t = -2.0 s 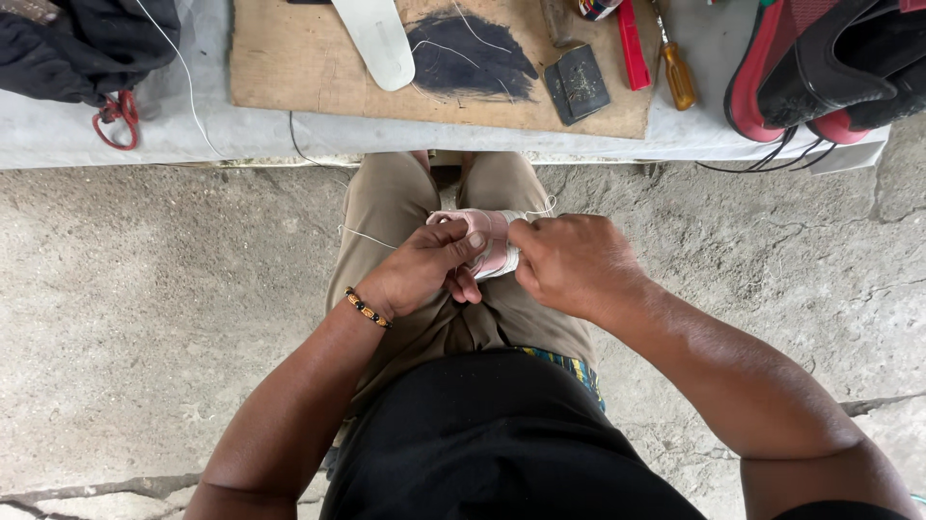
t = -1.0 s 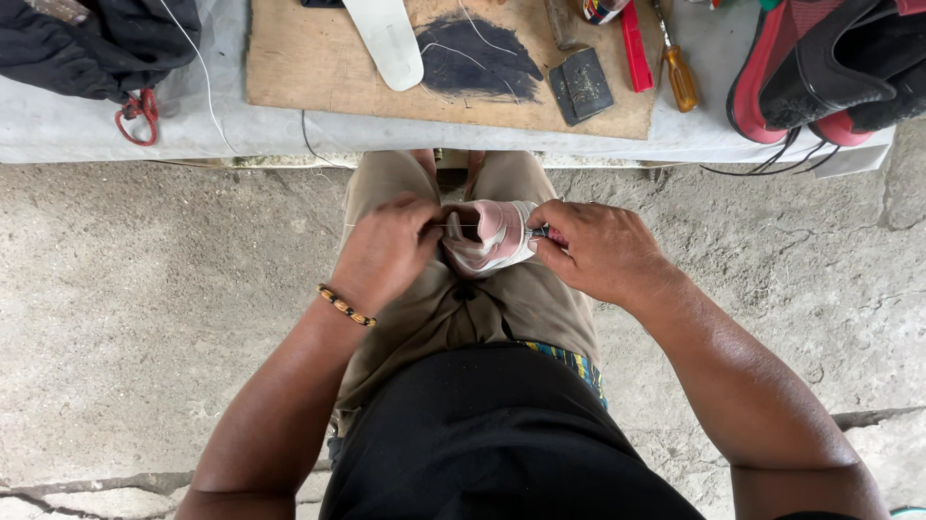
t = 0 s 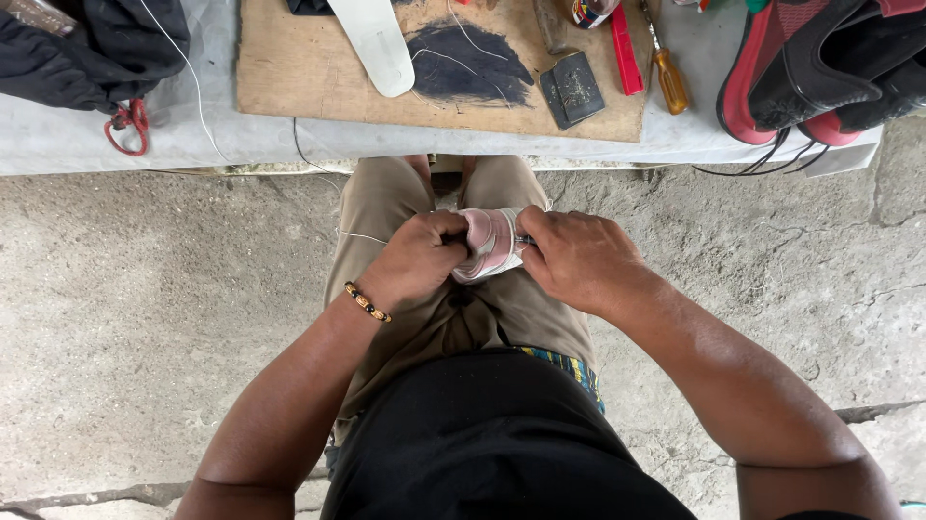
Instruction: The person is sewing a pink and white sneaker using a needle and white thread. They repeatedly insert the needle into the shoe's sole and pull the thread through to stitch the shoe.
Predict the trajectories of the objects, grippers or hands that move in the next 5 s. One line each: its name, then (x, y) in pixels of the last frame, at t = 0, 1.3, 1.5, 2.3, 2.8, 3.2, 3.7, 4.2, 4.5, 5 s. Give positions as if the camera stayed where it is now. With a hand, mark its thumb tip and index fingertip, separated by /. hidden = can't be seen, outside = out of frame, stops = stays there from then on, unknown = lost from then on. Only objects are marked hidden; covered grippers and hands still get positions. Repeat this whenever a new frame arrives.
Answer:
stitching awl needle with red and black handle: (525, 240) (532, 233) (526, 230) (549, 245) (664, 318) (579, 259) (662, 265) (635, 244) (594, 247) (597, 280)
white sewing thread: (365, 237) (408, 207) (405, 206) (512, 239) (595, 271) (592, 225) (564, 275) (575, 254) (541, 242) (530, 255)
left hand: (466, 251)/(483, 243) (373, 204)/(371, 197) (381, 208)/(378, 201) (404, 204)/(408, 190) (526, 244)/(526, 237) (589, 234)/(586, 214) (529, 241)/(533, 232) (504, 197)/(515, 180) (422, 243)/(416, 227) (440, 245)/(442, 243)
right hand: (523, 252)/(538, 238) (533, 239)/(524, 222) (541, 227)/(529, 222) (544, 261)/(526, 248) (640, 353)/(619, 303) (557, 252)/(566, 253) (609, 262)/(603, 245) (603, 249)/(599, 235) (576, 239)/(573, 201) (580, 245)/(581, 269)

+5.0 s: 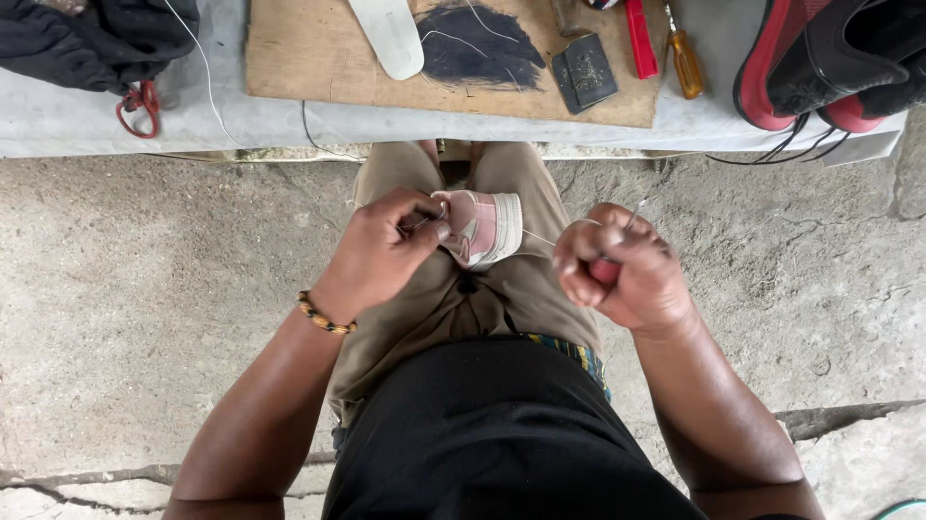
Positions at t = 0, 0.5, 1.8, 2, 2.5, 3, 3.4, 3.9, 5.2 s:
pink and white sneaker: (480, 228) (477, 227) (498, 236) (489, 240) (510, 232) (507, 232) (489, 236) (454, 244) (480, 245)
stitching awl needle with red and black handle: (606, 267) (544, 239) (572, 214) (560, 212) (582, 219) (572, 229) (554, 226) (493, 220) (535, 213)
white sewing thread: (540, 238) (527, 231) (370, 237) (370, 228) (371, 206) stops
left hand: (448, 230)/(450, 228) (434, 225)/(410, 225) (461, 286)/(444, 268) (454, 262)/(440, 248) (512, 217)/(511, 222) (511, 218)/(510, 224) (491, 223)/(489, 230) (457, 235)/(454, 245) (488, 232)/(476, 238)
right hand: (590, 231)/(590, 255) (509, 233)/(540, 233) (541, 212)/(538, 179) (531, 209)/(529, 175) (575, 228)/(565, 202) (571, 234)/(553, 210) (558, 229)/(537, 210) (514, 223)/(499, 224) (528, 224)/(528, 212)

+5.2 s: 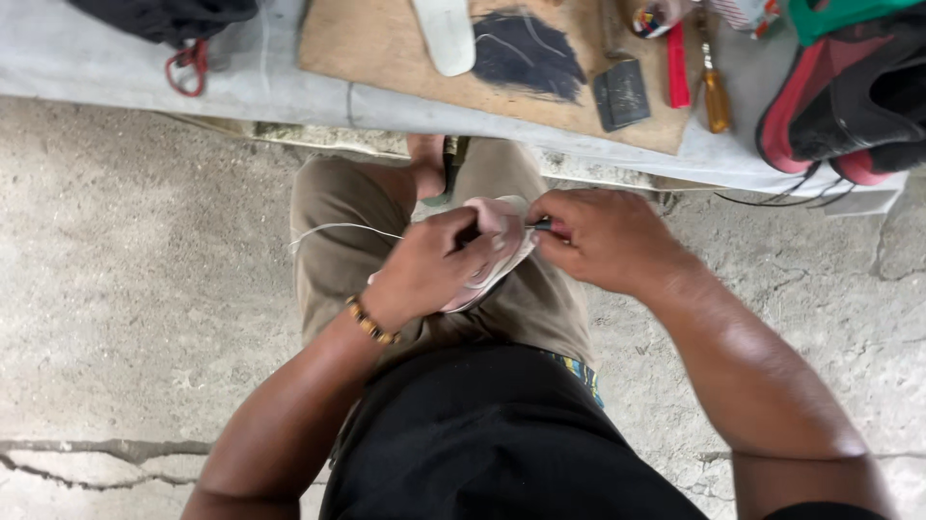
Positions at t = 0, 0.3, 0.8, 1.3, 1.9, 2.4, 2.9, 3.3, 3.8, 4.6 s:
pink and white sneaker: (492, 251) (489, 253) (483, 250) (484, 256) (490, 254) (487, 255) (472, 250) (483, 247) (483, 246) hidden
stitching awl needle with red and black handle: (547, 225) (557, 224) (525, 222) (527, 226) (540, 229) (554, 236) (548, 232) (552, 218) (545, 217) (616, 273)
white sewing thread: (347, 225) (446, 243) (385, 186) (369, 204) (367, 202) (370, 204) (432, 216) (375, 184) (382, 192) (392, 189)
left hand: (500, 240)/(487, 245) (443, 244)/(441, 221) (456, 240)/(466, 232) (470, 244)/(478, 244) (465, 248)/(479, 246) (463, 246)/(465, 245) (399, 223)/(408, 213) (454, 250)/(446, 218) (469, 261)/(452, 244) (546, 224)/(548, 213)
right hand: (540, 235)/(540, 224) (544, 234)/(543, 216) (526, 232)/(540, 222) (526, 237)/(542, 228) (529, 236)/(548, 218) (540, 248)/(543, 232) (505, 233)/(539, 219) (546, 223)/(541, 207) (538, 224)/(529, 207) (609, 284)/(581, 272)

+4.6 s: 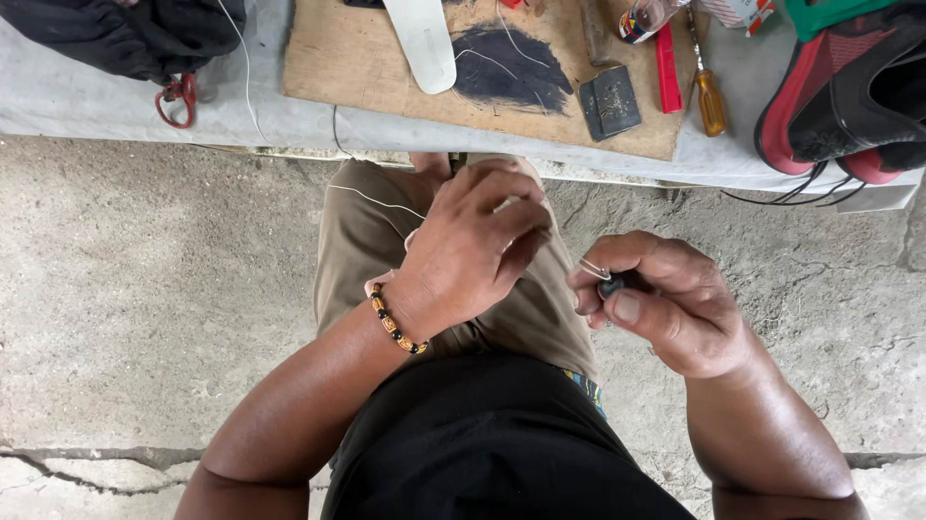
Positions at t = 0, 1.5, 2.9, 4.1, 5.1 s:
pink and white sneaker: hidden (473, 257) (464, 256) (474, 192) (474, 188)
stitching awl needle with red and black handle: (612, 285) (649, 201) (546, 236) (567, 198) (527, 162)
white sewing thread: (379, 202) (573, 216) (561, 217) (531, 186) (531, 186)
left hand: (543, 232)/(544, 221) (462, 208)/(454, 161) (413, 254)/(384, 288) (477, 172)/(473, 170) (480, 176)/(478, 172)
right hand: (604, 296)/(577, 282) (621, 204)/(622, 188) (498, 238)/(544, 239) (567, 206)/(555, 190) (538, 168)/(516, 151)

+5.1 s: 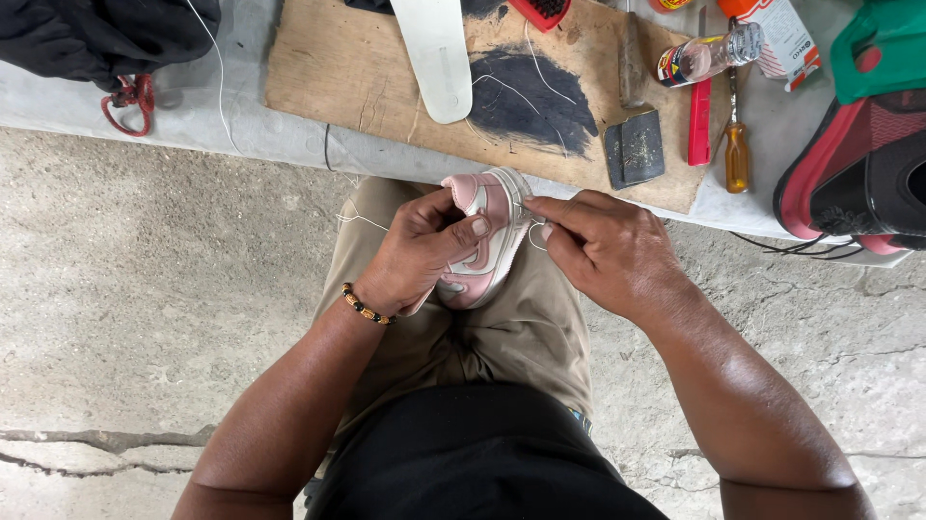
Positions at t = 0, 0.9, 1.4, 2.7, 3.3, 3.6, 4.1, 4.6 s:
pink and white sneaker: (480, 238) (478, 238) (479, 243) (474, 242) (473, 239) (462, 241) stops
stitching awl needle with red and black handle: (541, 215) (531, 204) (534, 205) (537, 201) (590, 224) (546, 198) (532, 189) (552, 203)
white sewing thread: (535, 235) (535, 235) (535, 235) (377, 194) (538, 235) (526, 202) (529, 229) (533, 237)
left hand: (486, 221)/(484, 214) (494, 217)/(491, 214) (479, 231)/(462, 227) (456, 224)/(470, 220) (447, 210)/(448, 209) (369, 194)/(375, 182) (384, 198)/(385, 176) (426, 205)/(441, 172)
right hand: (552, 223)/(530, 202) (537, 209)/(534, 203) (526, 210)/(536, 198) (522, 213)/(546, 194) (571, 192)/(552, 193) (552, 207)/(539, 197) (535, 193)/(521, 180) (552, 211)/(540, 202)

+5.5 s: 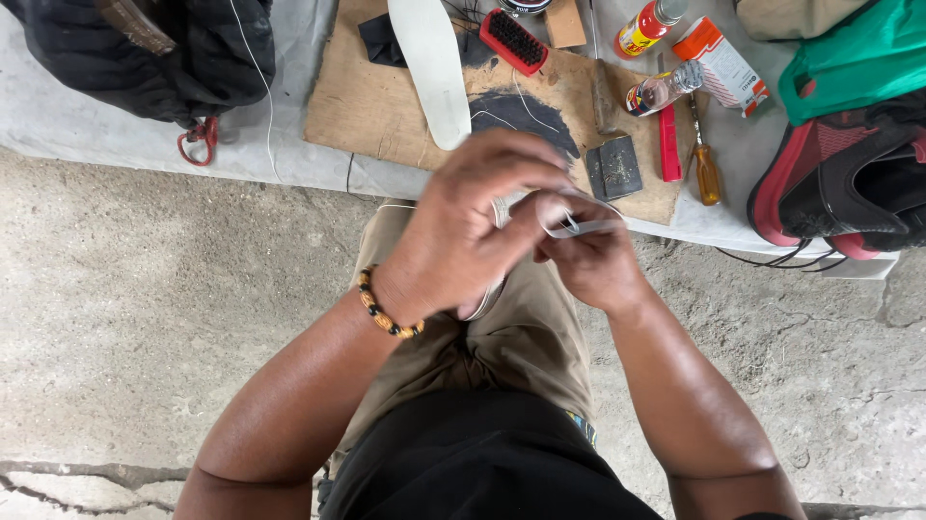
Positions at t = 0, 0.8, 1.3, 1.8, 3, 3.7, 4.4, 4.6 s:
pink and white sneaker: (485, 282) (485, 282) (460, 247) (464, 239) (464, 244) (464, 240) (471, 230) (472, 232)
stitching awl needle with red and black handle: (572, 225) (568, 224) (546, 226) (547, 224) (531, 236) (525, 230) (523, 220) (524, 222)
white sewing thread: (586, 220) (568, 228) (543, 205) (536, 212) (519, 282) stops
left hand: (556, 205)/(564, 188) (509, 197)/(513, 163) (428, 227)/(419, 232) (438, 224)/(430, 224) (467, 227)/(474, 214) (471, 226)/(478, 212) (476, 227)/(486, 210) (477, 227)/(486, 210)
right hand: (538, 222)/(536, 223) (546, 238)/(535, 226) (504, 222)/(536, 224) (501, 219)/(538, 226) (528, 245)/(514, 219) (531, 243)/(516, 219) (520, 222)/(534, 225) (519, 223)/(530, 224)

